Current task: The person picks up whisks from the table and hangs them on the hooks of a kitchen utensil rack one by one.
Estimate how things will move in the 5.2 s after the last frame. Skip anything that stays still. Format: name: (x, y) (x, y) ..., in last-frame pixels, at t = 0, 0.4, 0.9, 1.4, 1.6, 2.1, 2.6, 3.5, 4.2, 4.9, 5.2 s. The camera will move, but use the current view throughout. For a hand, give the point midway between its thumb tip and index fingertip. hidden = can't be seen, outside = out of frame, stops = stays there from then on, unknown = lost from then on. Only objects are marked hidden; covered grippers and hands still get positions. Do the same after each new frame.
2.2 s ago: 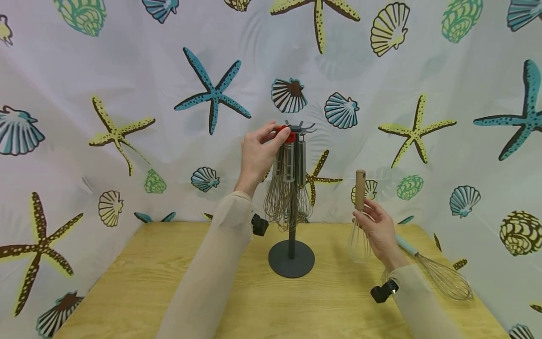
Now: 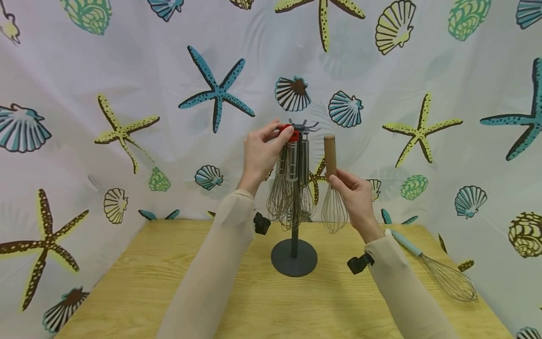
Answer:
wooden-handled whisk: (332, 183) (332, 177) (331, 171) (328, 171) (325, 170) (322, 170) (321, 170) stops
right hand: (311, 173) (312, 166) (311, 162) (308, 161) (305, 162) (303, 161) (303, 161) (301, 161) (300, 165) (308, 176) (314, 180)

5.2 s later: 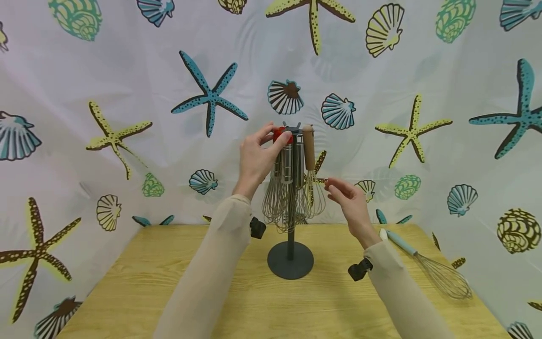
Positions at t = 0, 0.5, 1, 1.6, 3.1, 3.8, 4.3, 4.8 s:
white-handled whisk: hidden hidden (387, 260) (387, 260) (386, 260) (383, 260) (377, 250) (372, 236)
right hand: (309, 182) (329, 191) (350, 206) (354, 221) (358, 246) (358, 244) (354, 233) (346, 222)

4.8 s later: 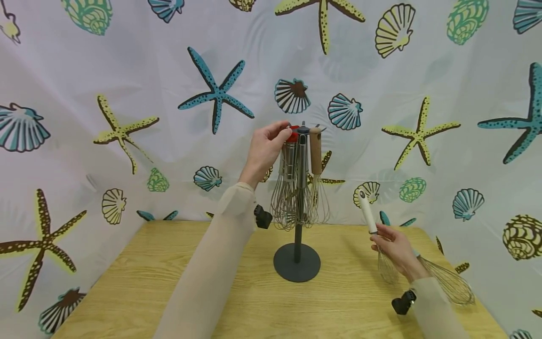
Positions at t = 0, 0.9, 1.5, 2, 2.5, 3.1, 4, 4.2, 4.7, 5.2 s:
white-handled whisk: (376, 237) (364, 218) (349, 202) (342, 188) (341, 182) (337, 175) (330, 177) (328, 178) (323, 178) (319, 178)
right hand: (349, 223) (337, 204) (324, 191) (319, 180) (316, 175) (313, 170) (308, 171) (307, 172) (304, 175) (305, 179)

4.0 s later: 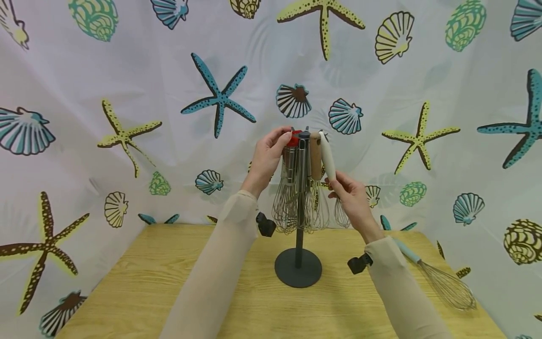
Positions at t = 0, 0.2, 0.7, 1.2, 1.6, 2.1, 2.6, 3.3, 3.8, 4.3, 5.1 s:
white-handled whisk: (333, 180) (331, 180) (326, 181) (320, 182) stops
left hand: (275, 135) (276, 134) (273, 132) (277, 132) (285, 135) (286, 141) (281, 135) stops
right hand: (309, 174) (308, 175) (306, 178) (306, 182) (307, 184) (308, 189) (314, 195) (332, 207) (348, 220) (363, 232) (384, 242)

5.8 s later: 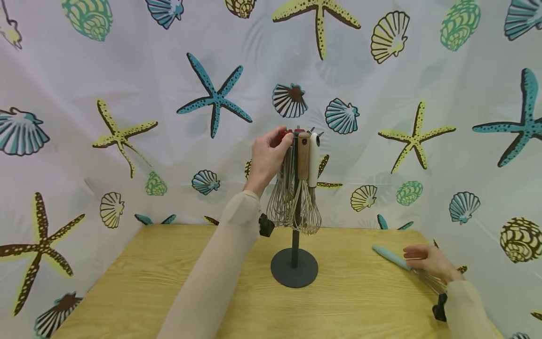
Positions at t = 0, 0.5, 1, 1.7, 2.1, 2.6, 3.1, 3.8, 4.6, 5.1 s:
light blue-handled whisk: (418, 273) (418, 276) (410, 266) (388, 248) (378, 236) (370, 221) (362, 208) (354, 193) (349, 187) (345, 182)
right hand: (376, 247) (373, 255) (369, 246) (351, 226) (345, 214) (338, 202) (332, 191) (329, 178) (324, 173) (321, 168)

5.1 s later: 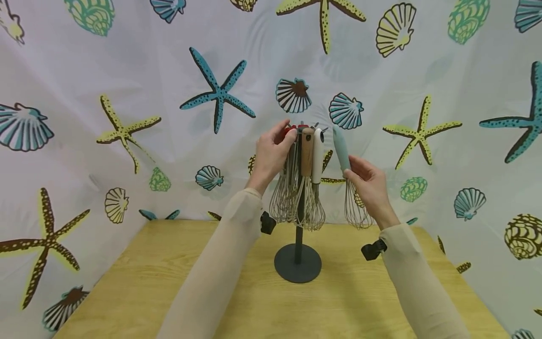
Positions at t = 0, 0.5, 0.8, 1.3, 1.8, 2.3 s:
light blue-handled whisk: (349, 178) (345, 178) (341, 175) (333, 177) (326, 180) (325, 181)
left hand: (277, 129) (277, 129) (277, 129) (277, 129) (277, 129) (270, 140)
right hand: (325, 164) (322, 162) (317, 162) (311, 163) (308, 167) (307, 170)

